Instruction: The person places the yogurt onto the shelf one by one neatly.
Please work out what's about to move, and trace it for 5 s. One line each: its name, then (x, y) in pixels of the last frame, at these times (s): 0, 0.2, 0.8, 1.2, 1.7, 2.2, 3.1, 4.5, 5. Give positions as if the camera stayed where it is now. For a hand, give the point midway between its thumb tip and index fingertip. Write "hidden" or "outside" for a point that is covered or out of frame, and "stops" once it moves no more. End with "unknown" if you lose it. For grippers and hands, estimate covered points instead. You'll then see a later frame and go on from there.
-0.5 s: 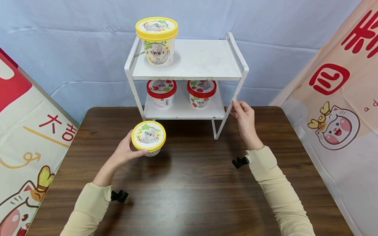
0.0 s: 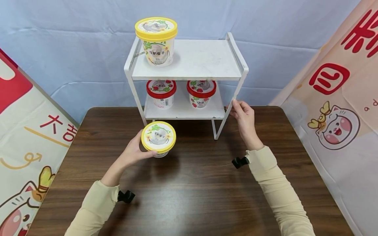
yogurt cup with yellow lid: (159, 140) (162, 140) (172, 140) (177, 140) (183, 137) (185, 133) (188, 125) (197, 104) (198, 95)
left hand: (159, 140) (163, 140) (173, 140) (179, 139) (183, 134) (185, 130) (188, 122) (194, 98) (196, 89)

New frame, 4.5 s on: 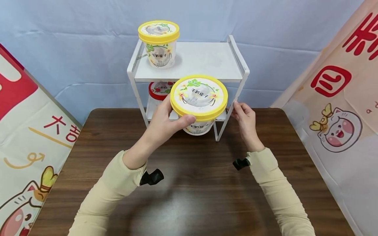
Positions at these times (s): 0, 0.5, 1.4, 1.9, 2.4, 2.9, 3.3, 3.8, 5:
yogurt cup with yellow lid: (199, 106) (200, 97) (205, 77) (208, 67) (214, 58) (214, 51) (215, 46) stops
left hand: (196, 100) (198, 91) (202, 73) (206, 63) (212, 54) (214, 45) (215, 40) (216, 36) (213, 37)

